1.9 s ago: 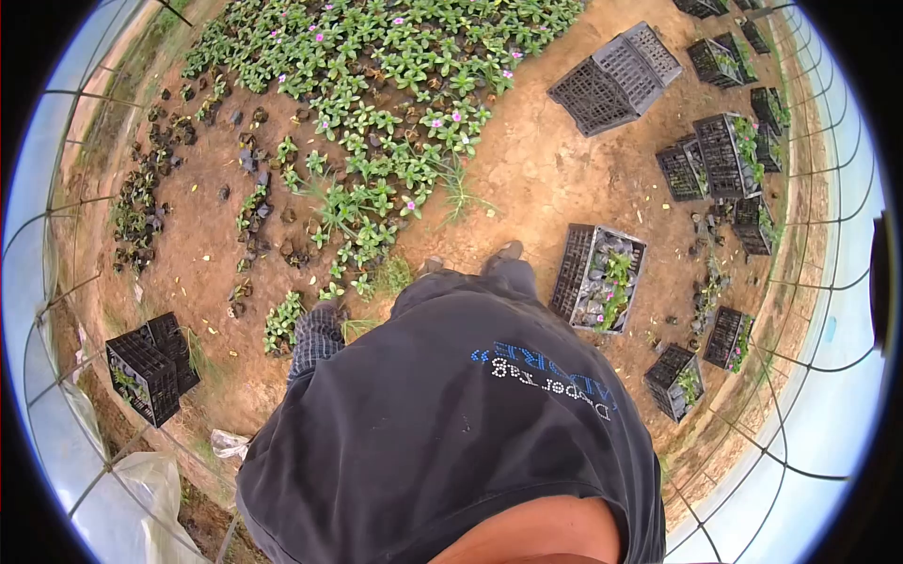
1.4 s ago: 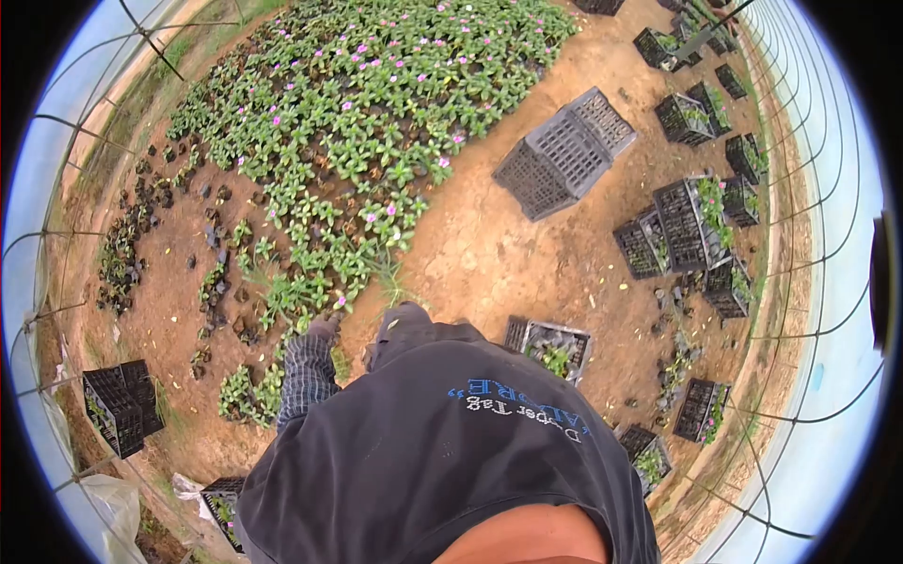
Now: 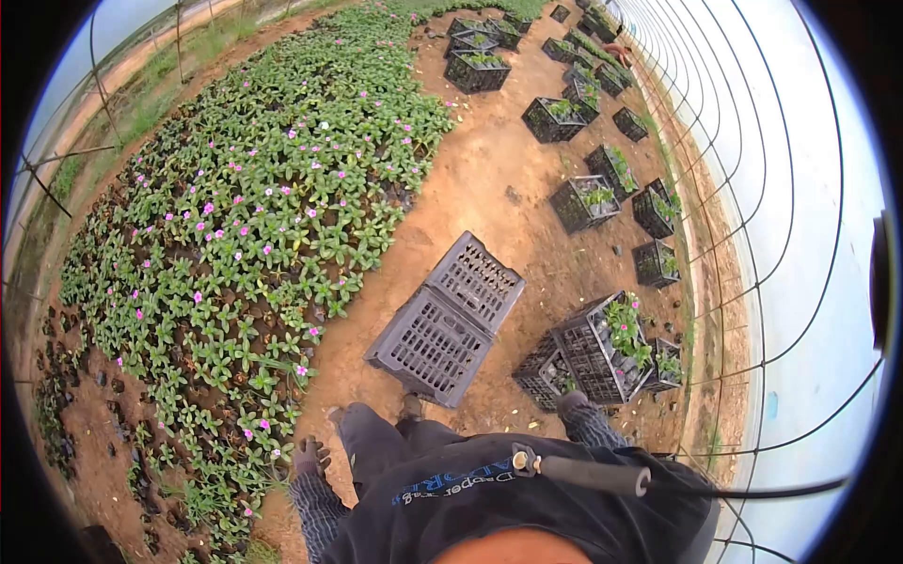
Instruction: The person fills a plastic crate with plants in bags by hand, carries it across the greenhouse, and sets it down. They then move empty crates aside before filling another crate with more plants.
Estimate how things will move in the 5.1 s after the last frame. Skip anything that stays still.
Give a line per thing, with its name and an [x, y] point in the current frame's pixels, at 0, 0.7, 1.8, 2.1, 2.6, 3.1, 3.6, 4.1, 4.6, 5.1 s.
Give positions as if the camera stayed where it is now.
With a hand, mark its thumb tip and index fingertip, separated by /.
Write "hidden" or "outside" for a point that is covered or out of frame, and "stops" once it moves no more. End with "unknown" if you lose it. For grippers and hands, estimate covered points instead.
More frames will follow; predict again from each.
gray plastic crate: [430, 345] [432, 367] [399, 397] [393, 416] [378, 446] [373, 476] [378, 453] [368, 440] [386, 481] [394, 476]
nested gray plastic crates: [474, 282] [473, 286] [465, 304] [477, 301] [499, 257] [509, 258] [509, 258] [509, 258] [509, 258] hidden
left hand: [308, 437]/[309, 436] [392, 350]/[394, 350] [417, 321]/[392, 336] [380, 416]/[364, 428] [369, 481]/[354, 493] [377, 514]/[370, 531] [347, 499]/[338, 510] [327, 499]/[324, 504] [324, 528]/[329, 532] [323, 531]/[324, 534]
right hand: [552, 397]/[560, 399] [446, 292]/[458, 275] [463, 274]/[468, 253] [504, 256]/[505, 240] [527, 212]/[527, 204] [559, 291]/[563, 284] [524, 331]/[530, 329] [418, 350]/[420, 344] [328, 381]/[320, 378] [317, 380]/[309, 380]

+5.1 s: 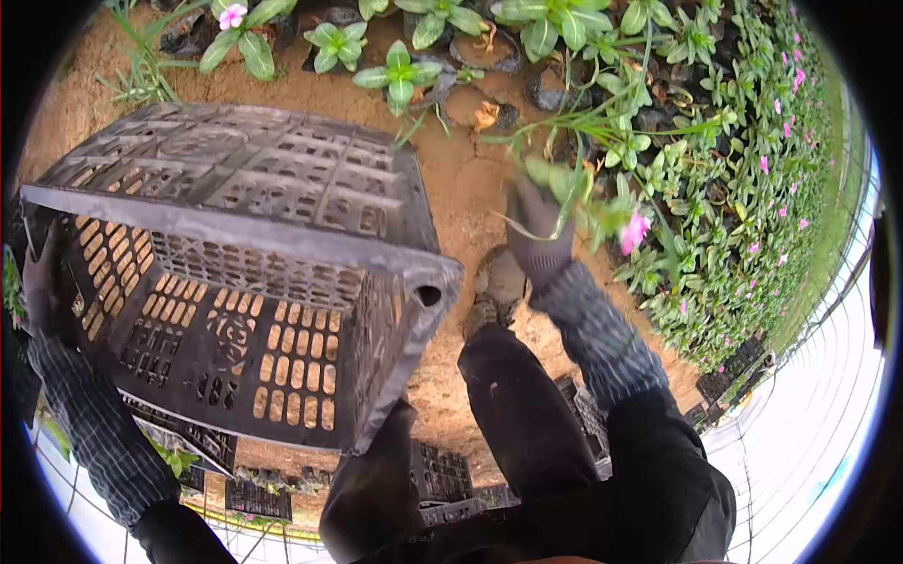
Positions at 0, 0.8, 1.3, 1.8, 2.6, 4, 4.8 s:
gray plastic crate: [240, 275] [224, 262] [234, 257] [226, 282] [235, 249] [185, 293] [103, 301]
bunch of bagged flowering plants: [576, 197] [554, 9] outside [133, 273] [168, 242] stops
bunch of bagged flowering plants: hidden outside outside outside outside [219, 304] [219, 274]
left hand: [55, 226]/[58, 217] [54, 265]/[38, 255] [66, 279]/[63, 270] [46, 281]/[66, 268] [47, 278]/[69, 276] [59, 280]/[59, 256] [50, 293]/[64, 293]
right hand: [514, 199]/[515, 172] [502, 31]/[515, 26] outside [150, 311]/[151, 288] [360, 23]/[327, 2] [237, 313]/[217, 319] [104, 33]/[111, 24]

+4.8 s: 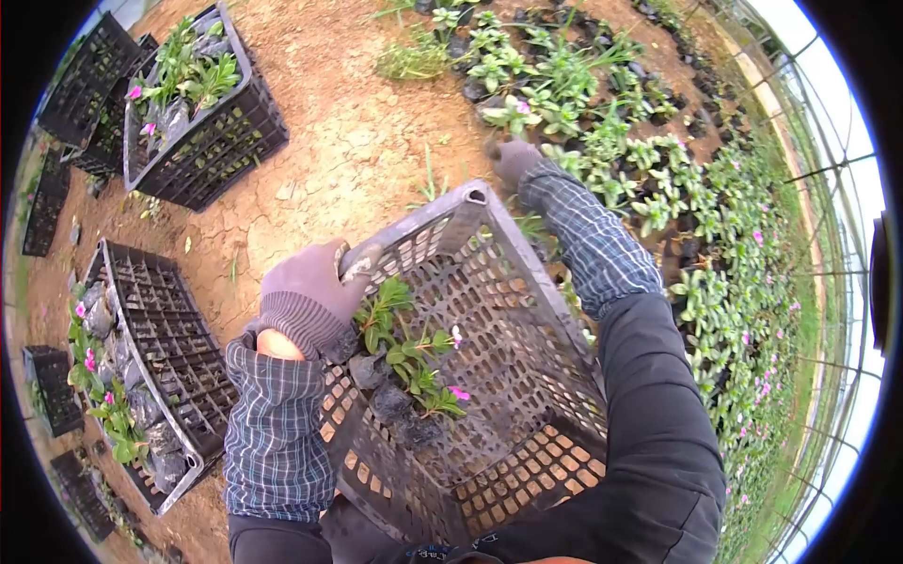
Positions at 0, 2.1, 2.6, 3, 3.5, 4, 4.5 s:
gray plastic crate: [466, 367] [457, 437] [477, 400] [479, 397] [473, 390] [477, 398] [479, 424]
bunch of bagged flowering plants: [511, 124] [477, 470] [442, 448] stops
bunch of bagged flowering plants: hidden hidden [620, 279] [620, 279] [584, 236] [632, 282] [672, 305]
left hand: [369, 259]/[339, 265] [366, 259]/[327, 274] [367, 248]/[328, 238] [363, 243]/[328, 244] [359, 241]/[328, 244] [361, 244]/[324, 232] [366, 252]/[327, 247]
right hand: [496, 157]/[496, 153] [477, 492]/[478, 459] [455, 448]/[446, 425] [594, 292]/[600, 272] [566, 253]/[565, 246] [624, 291]/[630, 283] [653, 296]/[660, 291]

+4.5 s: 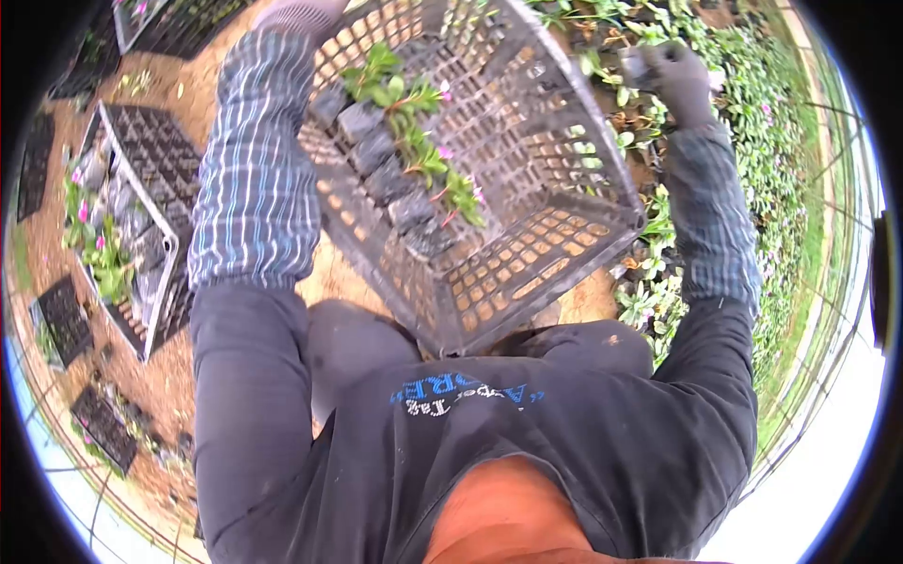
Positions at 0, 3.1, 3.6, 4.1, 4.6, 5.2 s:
gray plastic crate: [466, 162] hidden [453, 156] [424, 167] [417, 169] [438, 155]
bunch of bagged flowering plants: [660, 68] hidden [463, 229] stops
bunch of bagged leafy plants: hidden hidden hidden [616, 146] [604, 147] [629, 127]

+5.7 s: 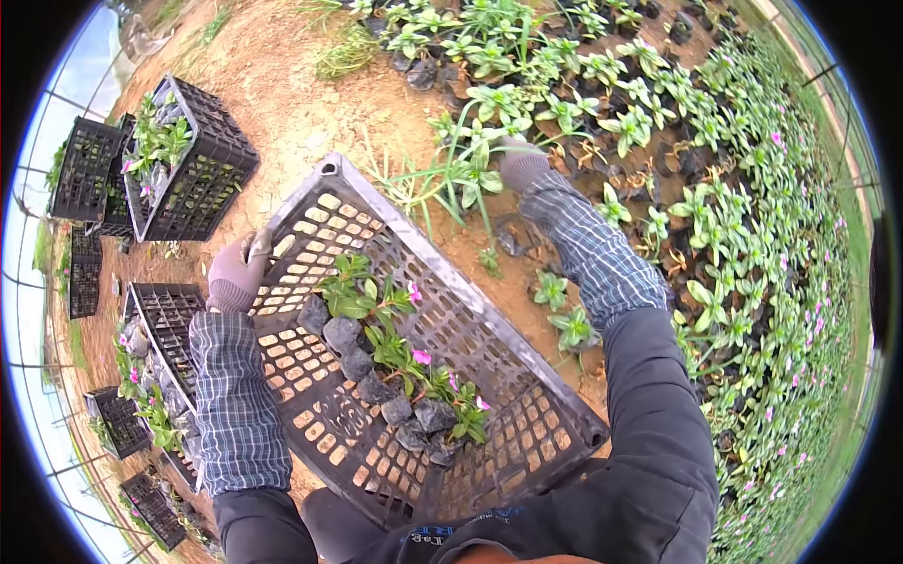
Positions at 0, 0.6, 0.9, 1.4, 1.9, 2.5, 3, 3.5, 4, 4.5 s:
gray plastic crate: [416, 352] [391, 337] [392, 342] [382, 374] [404, 369] [421, 351] [408, 356] [434, 368] [430, 356] [425, 347]
bunch of bagged leafy plants: [488, 162] [484, 121] [485, 124] [569, 243] [686, 184] [619, 146] [616, 147] [348, 291] [355, 278] [374, 266]
left hand: [265, 234]/[260, 246] [266, 234]/[257, 245] [266, 236]/[259, 249] [269, 251]/[259, 252] [278, 254]/[263, 251] [276, 252]/[268, 248] [293, 240]/[274, 254] stops
right hand: [505, 154]/[505, 148] [487, 112]/[501, 110] [493, 127]/[504, 125] [594, 219]/[603, 208] [712, 166]/[720, 158] [629, 153]/[629, 140] [632, 131]/[632, 127] [351, 299]/[346, 279] [350, 273]/[352, 259] [521, 96]/[516, 87]

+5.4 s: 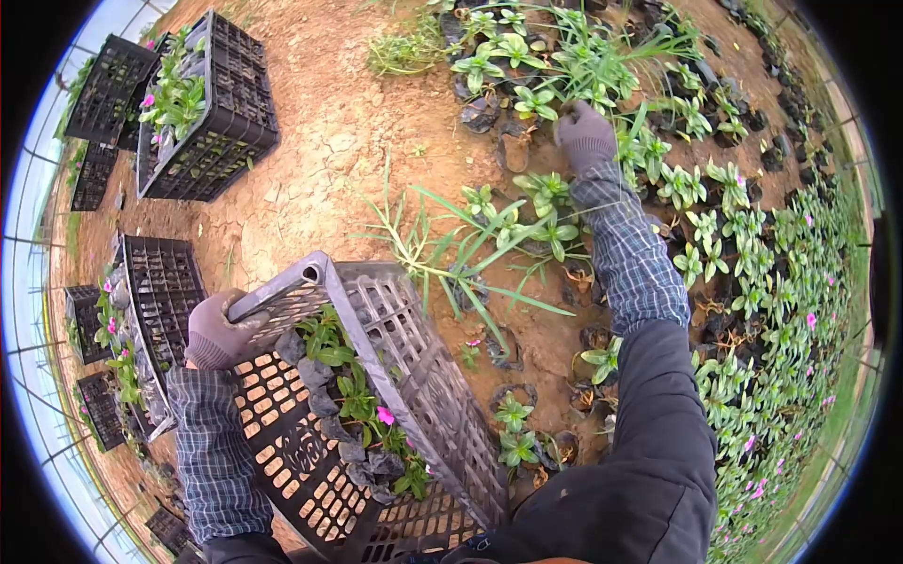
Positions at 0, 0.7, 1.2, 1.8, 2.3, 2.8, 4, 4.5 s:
gray plastic crate: [360, 416] [362, 400] [362, 398] [353, 419] [374, 465] [370, 467] [380, 413] [377, 425]
bunch of bagged leafy plants: [578, 92] [582, 78] [585, 84] [549, 144] [306, 451] [364, 399] hidden hidden
bagged leafy plant: hidden hidden hidden hidden hidden hidden [643, 152] [680, 187]
left hand: [262, 320]/[248, 309] [260, 315]/[248, 305] [254, 317]/[246, 303] [261, 313]/[245, 298] [246, 342]/[234, 316] [241, 338]/[229, 306] [256, 310]/[246, 295] [260, 311]/[247, 298]
right hand: [565, 117]/[565, 107] [583, 86]/[589, 82] [556, 94]/[571, 103] [548, 150]/[551, 139] [331, 474]/[322, 460] [397, 425]/[387, 403] [649, 177]/[647, 160] [667, 195]/[676, 197]

